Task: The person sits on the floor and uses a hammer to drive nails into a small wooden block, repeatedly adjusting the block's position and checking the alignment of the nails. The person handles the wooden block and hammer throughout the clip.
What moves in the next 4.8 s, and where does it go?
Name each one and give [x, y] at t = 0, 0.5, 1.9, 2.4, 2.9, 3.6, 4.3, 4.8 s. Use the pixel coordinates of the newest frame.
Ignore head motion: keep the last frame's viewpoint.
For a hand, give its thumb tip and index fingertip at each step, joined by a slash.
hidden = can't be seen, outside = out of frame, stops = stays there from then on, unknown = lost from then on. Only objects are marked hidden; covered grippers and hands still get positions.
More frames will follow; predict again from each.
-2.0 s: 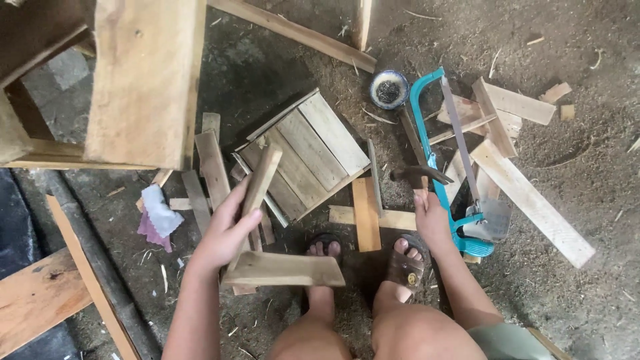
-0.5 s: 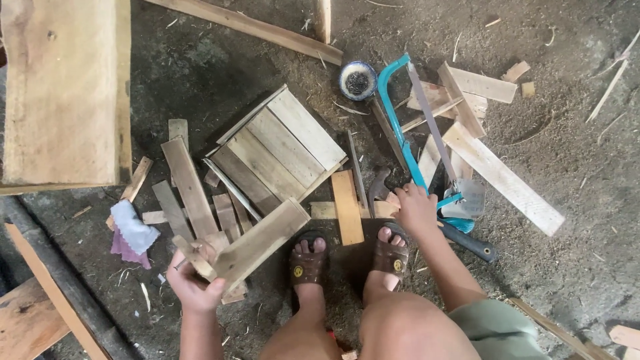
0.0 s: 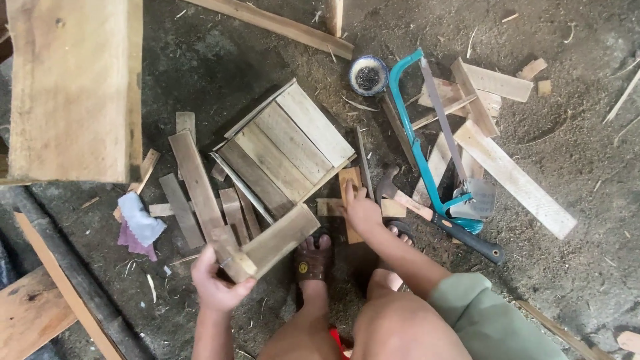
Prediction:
L-shaped nailed wooden piece: [258, 250] [263, 254] [274, 301] [275, 301] [284, 305] [299, 318] [293, 312] [208, 305]
short orange-brown plank: [353, 204] [351, 206] [335, 290] [384, 195] [348, 246] [345, 254] [343, 253] [301, 256]
left hand: [254, 275]/[237, 253] [259, 281]/[242, 258] [284, 343]/[277, 281] [282, 348]/[271, 286] [301, 334]/[281, 279] [311, 346]/[296, 279] [307, 335]/[287, 280] [213, 296]/[225, 277]
right hand: [340, 208]/[351, 180] [339, 202]/[358, 165] [349, 298]/[315, 253] [420, 189]/[392, 145] [384, 226]/[343, 195] [381, 248]/[348, 201] [384, 253]/[356, 199] [334, 278]/[332, 219]

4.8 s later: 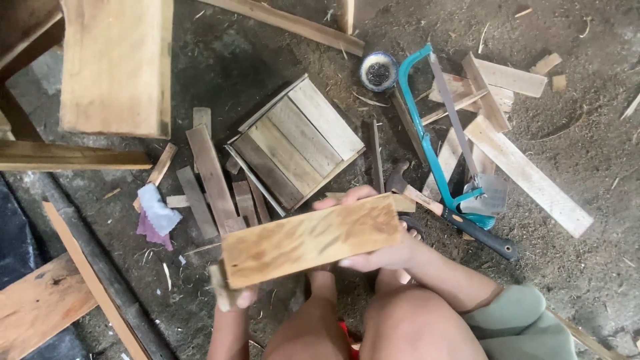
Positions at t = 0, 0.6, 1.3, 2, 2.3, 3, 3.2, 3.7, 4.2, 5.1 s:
L-shaped nailed wooden piece: [222, 288] [204, 277] [207, 277] [242, 292] [246, 303] [246, 293] [244, 291] [252, 252] [281, 216] [284, 220]
short orange-brown plank: [312, 240] [287, 257] [288, 253] [304, 229] [311, 236] [311, 227] [312, 224] [311, 195] [298, 186] [301, 188]
left hand: [227, 279]/[239, 262] [244, 277]/[230, 244] [243, 275]/[241, 245] [247, 325]/[251, 251] [256, 341]/[248, 260] [252, 341]/[241, 254] [250, 339]/[237, 255] [267, 285]/[243, 217] [299, 228]/[264, 196] [306, 230]/[266, 208]
right hand: [343, 263]/[343, 205] [311, 293]/[305, 234] [309, 289]/[307, 229] [343, 221]/[320, 178] [345, 223]/[321, 186] [339, 209]/[328, 211] [342, 210]/[328, 213] [333, 183]/[328, 184] [318, 177]/[311, 182] [314, 185]/[315, 198]

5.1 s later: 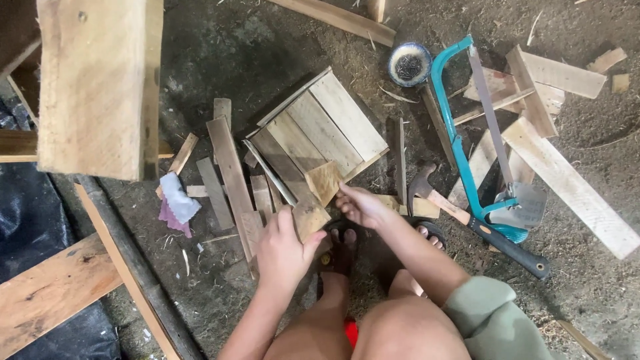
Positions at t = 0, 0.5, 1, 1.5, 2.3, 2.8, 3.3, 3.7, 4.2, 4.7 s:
L-shaped nailed wooden piece: [305, 220] [310, 221] [303, 228] [304, 232] [304, 245] [304, 244] [305, 243] [301, 234] stops
short orange-brown plank: [325, 182] [326, 188] [328, 196] [329, 205] [331, 220] [335, 220] [336, 219] [327, 209] [331, 212] [333, 217]
left hand: [327, 232]/[288, 206] [333, 236]/[295, 206] [319, 254]/[285, 211] [316, 264]/[291, 211] [307, 286]/[300, 219] [309, 288]/[301, 220] [315, 281]/[299, 215] [316, 266]/[291, 208] [316, 264]/[291, 209] [315, 276]/[295, 214]
right hand: [339, 180]/[339, 193] [340, 212]/[313, 166] [341, 218]/[318, 177] [338, 225]/[313, 188] [336, 242]/[316, 201] [336, 244]/[317, 203] [336, 242]/[317, 198] [331, 233]/[313, 190] [331, 235]/[317, 190] [334, 241]/[317, 195]

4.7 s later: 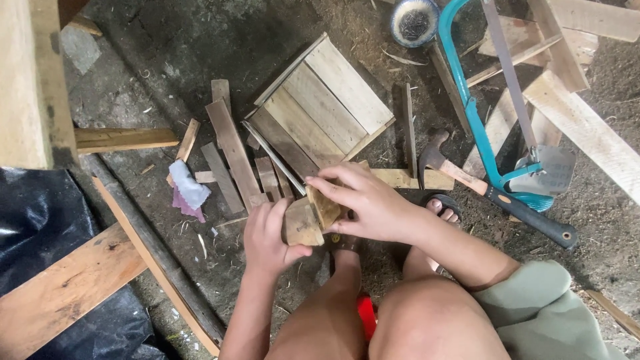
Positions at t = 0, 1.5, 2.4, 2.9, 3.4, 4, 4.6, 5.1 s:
L-shaped nailed wooden piece: [299, 223] [298, 226] [294, 214] [292, 219] [291, 220] [294, 213] [295, 200] [292, 194]
short orange-brown plank: [327, 202] [333, 206] [323, 196] [318, 206] [321, 207] [323, 195] [325, 179] [324, 175]
left hand: [314, 263]/[291, 199] [315, 267]/[288, 202] [311, 241]/[284, 182] [302, 258]/[284, 189] [298, 265]/[283, 195] [308, 245]/[281, 185] [313, 221]/[284, 176] [310, 215]/[279, 176]
right hand: [331, 227]/[308, 179] [336, 233]/[311, 192] [328, 218]/[305, 177] [321, 231]/[301, 186] [324, 231]/[301, 188] [325, 215]/[302, 179] [324, 206]/[305, 161] [328, 209]/[316, 154]

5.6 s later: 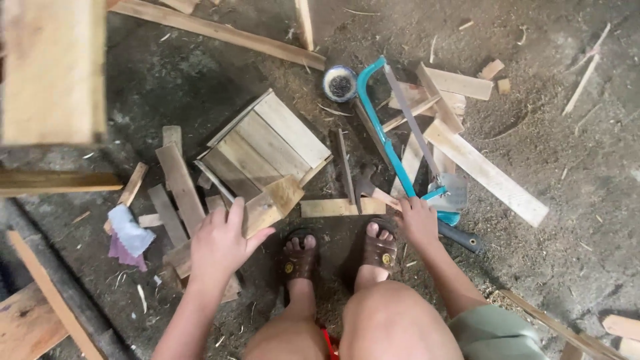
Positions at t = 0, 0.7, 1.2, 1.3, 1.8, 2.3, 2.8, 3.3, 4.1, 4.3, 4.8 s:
L-shaped nailed wooden piece: [253, 216] [261, 210] [240, 222] [238, 225] [237, 229] [235, 231] [237, 232] [239, 234] [240, 239] stops
claw hammer: [410, 210] [432, 183] [395, 216] [389, 216] [382, 216] [399, 211] [371, 213] [387, 201] [391, 201] [371, 210] [385, 206]
short orange-brown plank: [286, 194] [293, 195] [314, 194] [315, 195] [312, 198] [309, 198] [311, 199] [311, 196] [316, 191] stops
left hand: [270, 230]/[240, 199] [285, 219]/[254, 195] [313, 208]/[282, 183] [313, 208]/[281, 183] [310, 207]/[277, 184] [310, 207]/[275, 185] [311, 206]/[276, 187] [310, 208]/[275, 190] [313, 208]/[277, 195] stops
right hand: [396, 220]/[402, 200] [428, 191]/[428, 200] [396, 219]/[407, 220] [396, 221]/[405, 217] [388, 218]/[393, 212] [385, 218]/[400, 204] [375, 219]/[384, 212] [388, 209]/[401, 208] [390, 208]/[397, 205] [377, 212]/[391, 214] [389, 210]/[403, 215]

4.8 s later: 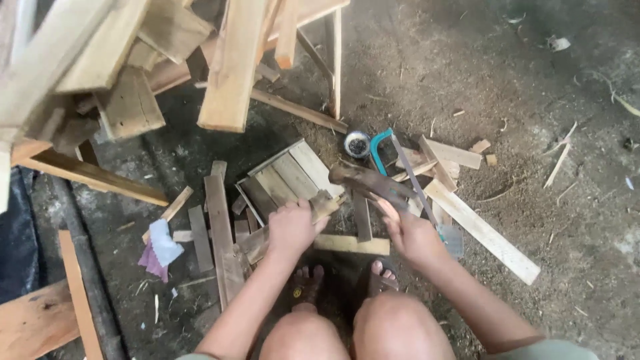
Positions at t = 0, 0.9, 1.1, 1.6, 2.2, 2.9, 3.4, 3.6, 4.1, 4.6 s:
claw hammer: [387, 208] [376, 214] [391, 204] [399, 200] [395, 198] [372, 211] [374, 210] [388, 202] [379, 207] [383, 217]
right hand: [389, 221]/[399, 229] [381, 227]/[390, 232] [392, 219]/[400, 225] [395, 211]/[409, 223] [391, 215]/[403, 223] [376, 223]/[386, 228] [380, 222]/[390, 226] [389, 214]/[398, 217] [383, 221]/[391, 229] [388, 230]/[395, 238]

